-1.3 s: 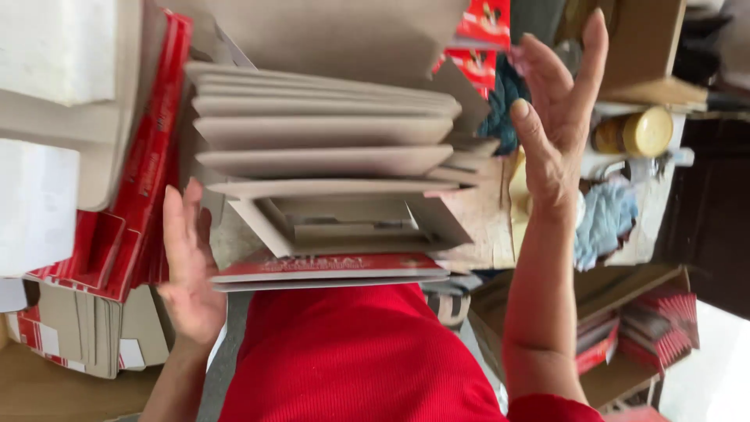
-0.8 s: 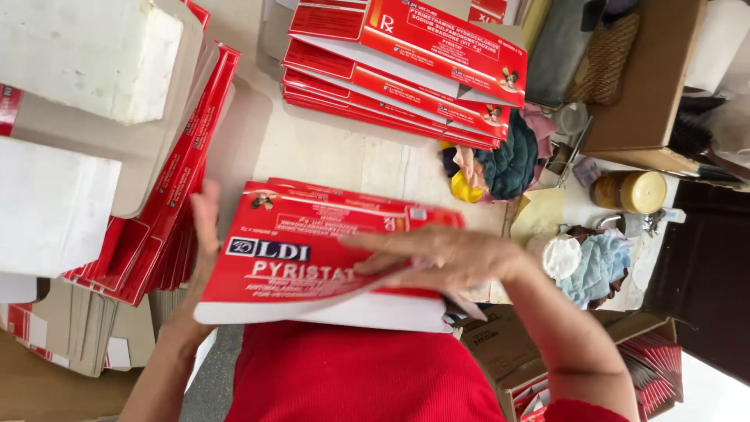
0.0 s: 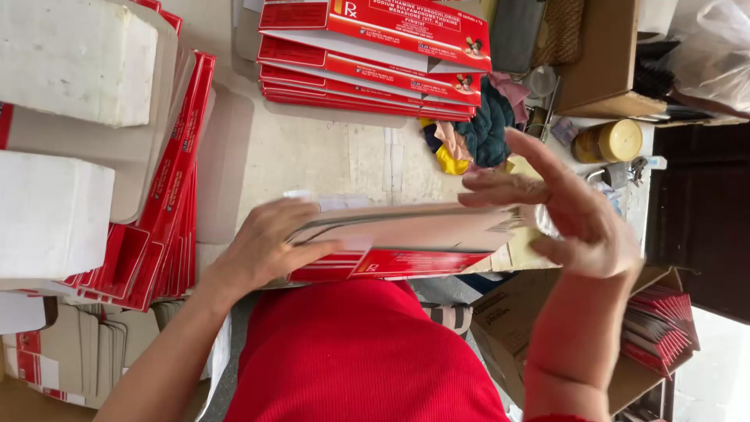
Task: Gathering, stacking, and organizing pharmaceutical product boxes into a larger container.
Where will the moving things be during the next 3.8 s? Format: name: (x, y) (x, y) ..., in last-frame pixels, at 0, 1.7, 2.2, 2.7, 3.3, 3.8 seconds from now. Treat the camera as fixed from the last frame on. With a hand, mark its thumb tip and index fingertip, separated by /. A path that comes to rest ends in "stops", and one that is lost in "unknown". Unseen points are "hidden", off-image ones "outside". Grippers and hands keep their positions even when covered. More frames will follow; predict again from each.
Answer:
bundle of flattened red Pyristat cartons: (393, 240) (354, 26) (373, 54) stops
left hand: (333, 253)/(340, 242) outside (101, 231)/(71, 181) outside outside outside
right hand: (510, 248)/(501, 129) (394, 98)/(412, 47) (324, 135)/(327, 91) (271, 193)/(277, 163) stops

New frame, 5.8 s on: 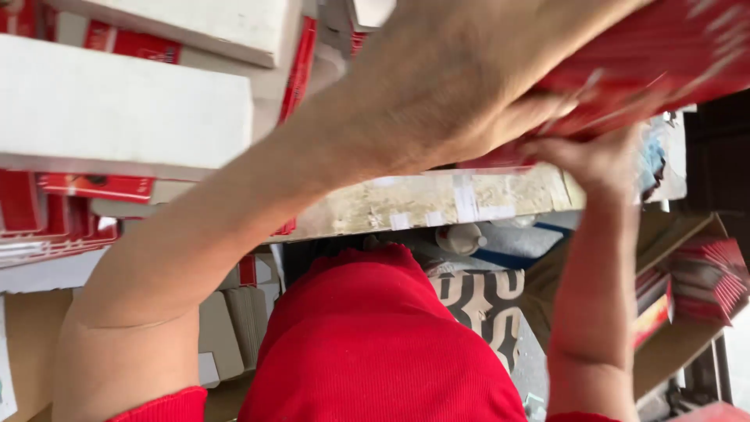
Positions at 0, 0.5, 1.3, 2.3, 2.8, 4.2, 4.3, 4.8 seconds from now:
bundle of flattened red Pyristat cartons: (627, 76) (618, 126) (447, 147) (452, 142) (447, 143) (450, 151) (453, 151) (451, 144)
left hand: (568, 94)/(592, 2) (470, 128)/(390, 23) (374, 113)/(375, 94) (399, 138)/(359, 114) (365, 143)/(342, 128) (381, 161)/(352, 143) (380, 159)/(347, 146) (365, 157)/(347, 143)
right hand: (529, 149)/(565, 96) (664, 171)/(655, 138) (562, 123)/(549, 102) (552, 143)/(551, 123) (558, 153)/(559, 139) (546, 164)/(559, 148) stops

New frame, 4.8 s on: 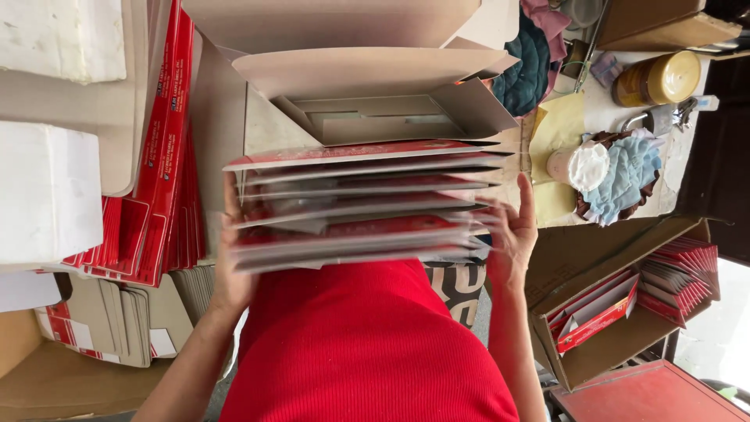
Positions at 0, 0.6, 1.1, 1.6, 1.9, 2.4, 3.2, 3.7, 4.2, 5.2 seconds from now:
bundle of flattened red Pyristat cartons: (366, 176) (363, 184) (366, 176) (361, 197) (358, 217) (391, 126) outside outside (378, 155) (340, 206)
left hand: (226, 216)/(225, 173) (230, 231)/(225, 172) (188, 227)/(198, 154) (256, 147)/(279, 138) (233, 271)/(271, 224) (295, 147)/(261, 95) outside outside (262, 188)/(251, 142) (240, 254)/(204, 116)
right hand: (493, 206)/(523, 176) (480, 227)/(505, 176) (522, 198)/(548, 170) (560, 118)/(562, 65) (554, 178)/(505, 138) (601, 151)/(603, 97) outside outside (492, 131)/(553, 80) (293, 216)/(276, 76)

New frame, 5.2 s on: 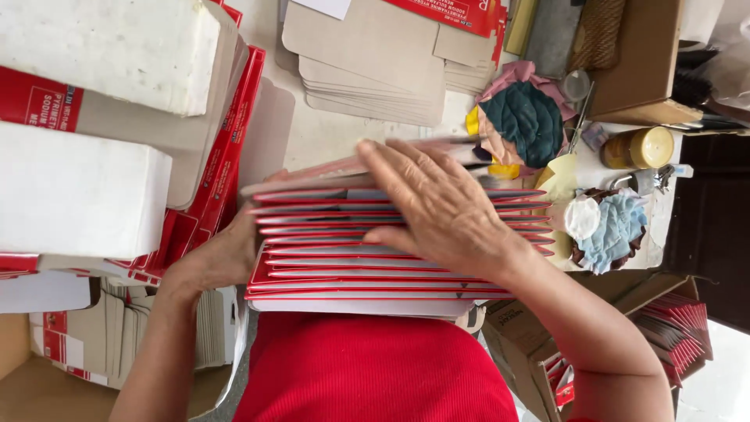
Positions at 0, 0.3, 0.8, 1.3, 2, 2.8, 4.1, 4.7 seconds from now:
bundle of flattened red Pyristat cartons: (393, 240) (390, 247) (391, 233) (394, 242) (388, 221) (397, 247) (390, 315) (376, 391)
left hand: (297, 280)/(279, 165) (273, 315)/(275, 177) (257, 158)/(302, 177) (232, 199)/(281, 171) (246, 143)/(289, 135) (282, 194)/(307, 214) (306, 299)/(304, 262) (346, 384)/(363, 345)
right hand: (367, 245)/(372, 146) (374, 243)/(370, 161) (578, 120)/(577, 61) (530, 182)/(500, 151) (601, 196)/(657, 140) (491, 231)/(513, 151) (494, 296)/(507, 287) outside

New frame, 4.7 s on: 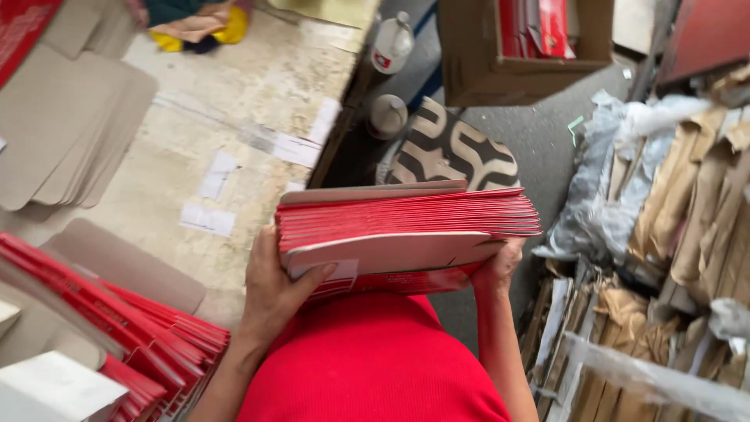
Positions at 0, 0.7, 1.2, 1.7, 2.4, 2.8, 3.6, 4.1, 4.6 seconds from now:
bundle of flattened red Pyristat cartons: (398, 234) (685, 237) (676, 101) outside outside outside outside outside outside
left hand: (330, 263)/(300, 230) (650, 230)/(684, 196) (638, 121)/(625, 73) outside (519, 21)/(493, 60) (495, 35)/(472, 69) outside outside outside
right hand: (528, 226)/(498, 211) outside/(748, 219) outside outside outside outside outside outside outside

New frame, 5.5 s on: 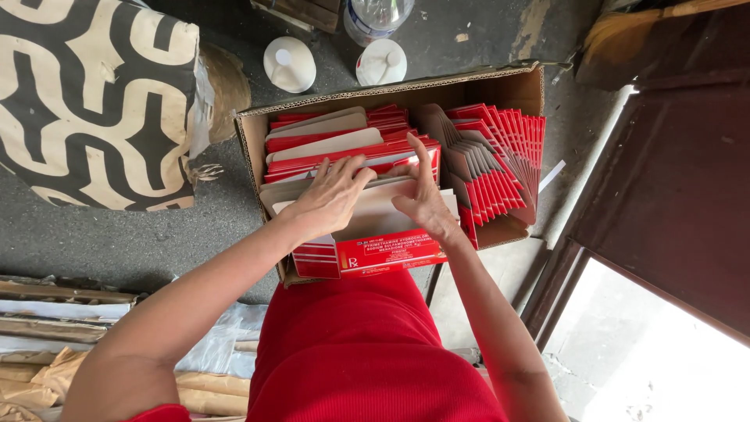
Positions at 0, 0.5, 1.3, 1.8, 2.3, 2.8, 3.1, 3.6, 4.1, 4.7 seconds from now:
bundle of flattened red Pyristat cartons: (361, 211) (361, 210) (367, 216) (387, 117) (375, 139) (343, 148) (327, 140) (321, 162) (199, 181) (199, 181)
left hand: (346, 199)/(368, 172) (367, 214)/(375, 173) (329, 163)/(345, 159) (317, 135)/(323, 122) (256, 143)/(284, 148) (252, 143)/(278, 151) (300, 169)/(268, 141) (311, 178)/(309, 158) (200, 274)/(206, 241) outside
right hand: (397, 204)/(412, 135) (400, 204)/(426, 145) (415, 239)/(417, 235) (440, 122)/(414, 27) (435, 132)/(402, 82) (397, 134)/(353, 109) (371, 136)/(328, 110) (366, 166)/(344, 126) (307, 203)/(306, 170) (24, 187)/outside

